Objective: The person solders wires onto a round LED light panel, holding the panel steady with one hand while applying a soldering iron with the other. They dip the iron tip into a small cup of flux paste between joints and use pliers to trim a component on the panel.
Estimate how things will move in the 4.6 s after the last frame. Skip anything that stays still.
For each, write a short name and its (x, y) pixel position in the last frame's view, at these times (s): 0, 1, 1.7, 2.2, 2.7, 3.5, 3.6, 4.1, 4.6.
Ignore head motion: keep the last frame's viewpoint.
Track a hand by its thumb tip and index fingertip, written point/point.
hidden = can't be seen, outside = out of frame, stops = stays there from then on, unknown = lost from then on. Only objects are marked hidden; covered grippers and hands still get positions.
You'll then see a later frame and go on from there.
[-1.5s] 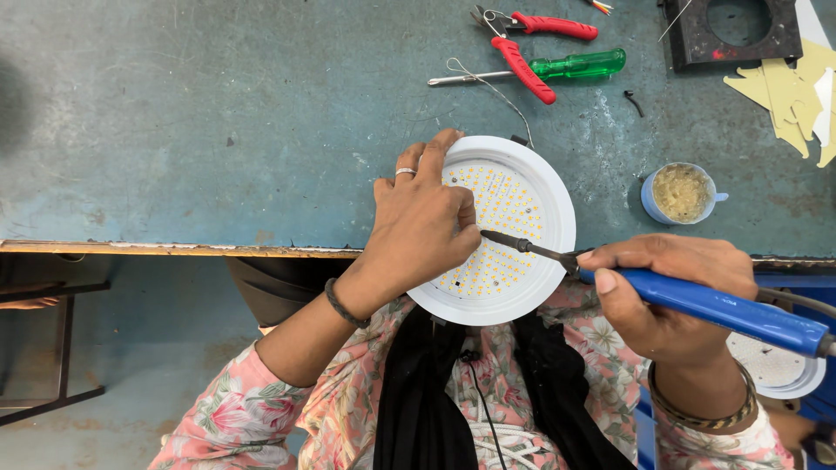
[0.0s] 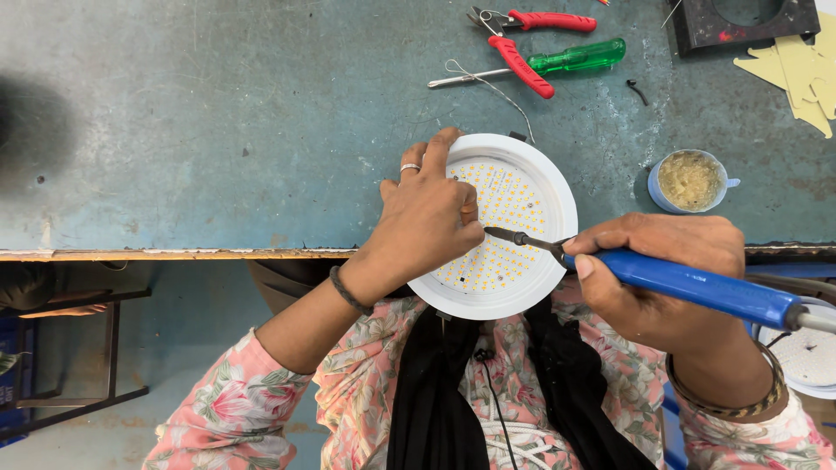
blue-handled soldering iron: (634, 268) (659, 281) (725, 171) (719, 187) (682, 134) (740, 111) (764, 146) (619, 234) (594, 235)
round white LED light panel: (485, 226) (484, 230) (485, 227) (444, 227) (445, 227) (450, 223) (455, 221) (462, 216) (461, 217)
left hand: (468, 233)/(462, 230) (465, 238)/(460, 229) (466, 237)/(458, 230) (430, 232)/(415, 224) (427, 228)/(414, 221) (439, 228)/(437, 215) (439, 225)/(431, 216) (447, 222)/(441, 219) (446, 223)/(441, 218)
right hand: (580, 254)/(585, 246) (609, 259)/(617, 253) (729, 160)/(728, 163) (693, 165)/(685, 168) (648, 120)/(649, 119) (729, 103)/(727, 107) (778, 134)/(767, 143) (580, 222)/(591, 210) (544, 228)/(550, 223)

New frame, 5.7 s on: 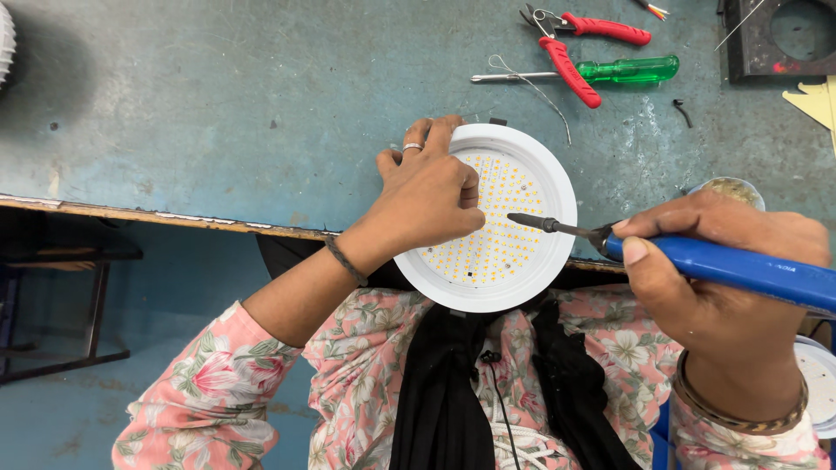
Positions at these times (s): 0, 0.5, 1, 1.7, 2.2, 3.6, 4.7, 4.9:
blue-handled soldering iron: (673, 253) (698, 246) (614, 145) (599, 152) (572, 168) (563, 173) (632, 246) (627, 229)
round white LED light panel: (482, 218) (482, 216) (484, 217) (450, 205) (463, 218) (458, 220) (499, 206) (495, 209)
left hand: (464, 221)/(462, 214) (459, 218)/(469, 207) (427, 288)/(392, 234) (475, 134)/(498, 106) (444, 232)/(453, 220) (442, 234)/(439, 226) (475, 221)/(471, 216) (482, 220)/(478, 214)
right hand: (628, 229)/(636, 223) (679, 235)/(679, 224) (567, 201)/(602, 161) (519, 218)/(575, 177) (531, 230)/(550, 188) (524, 233)/(546, 197) (550, 254)/(589, 260) (549, 254)/(594, 246)

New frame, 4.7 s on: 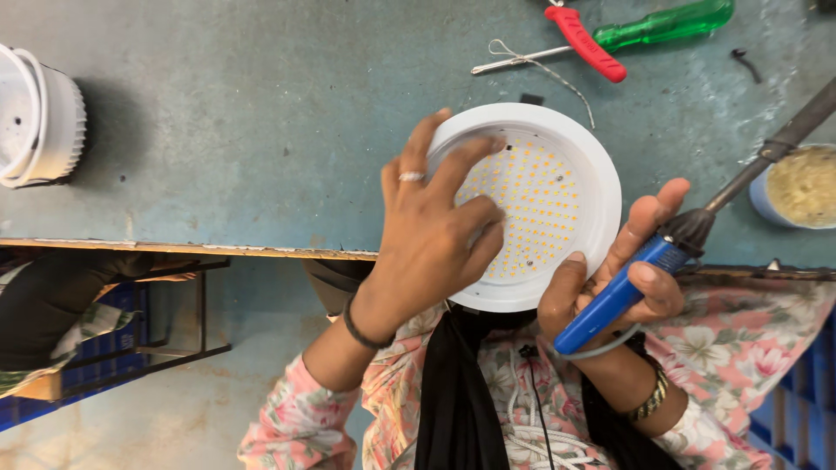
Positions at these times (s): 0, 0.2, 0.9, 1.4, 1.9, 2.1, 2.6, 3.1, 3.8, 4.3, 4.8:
blue-handled soldering iron: (679, 242) (672, 221) outside outside outside outside (686, 176) (625, 155) (615, 149) (618, 156) (614, 157)
small blue cup of flux paste: (799, 187) (799, 187) (799, 187) (799, 187) (785, 196) (752, 207) (583, 235) (533, 217) (525, 214) (523, 220) (521, 220)
left hand: (490, 226)/(485, 221) (499, 224)/(494, 217) (496, 221)/(487, 217) (494, 221)/(487, 217) (513, 218)/(490, 217) (511, 215)/(491, 211) (500, 226)/(502, 218) (512, 218)/(510, 211) (512, 210)/(510, 202) stops
right hand: (583, 253)/(621, 264) (582, 253)/(627, 247) (790, 281)/outside (739, 236)/outside (731, 228)/outside (703, 245)/outside (581, 268)/(648, 213) (557, 253)/(591, 194) (556, 248)/(580, 190) stops

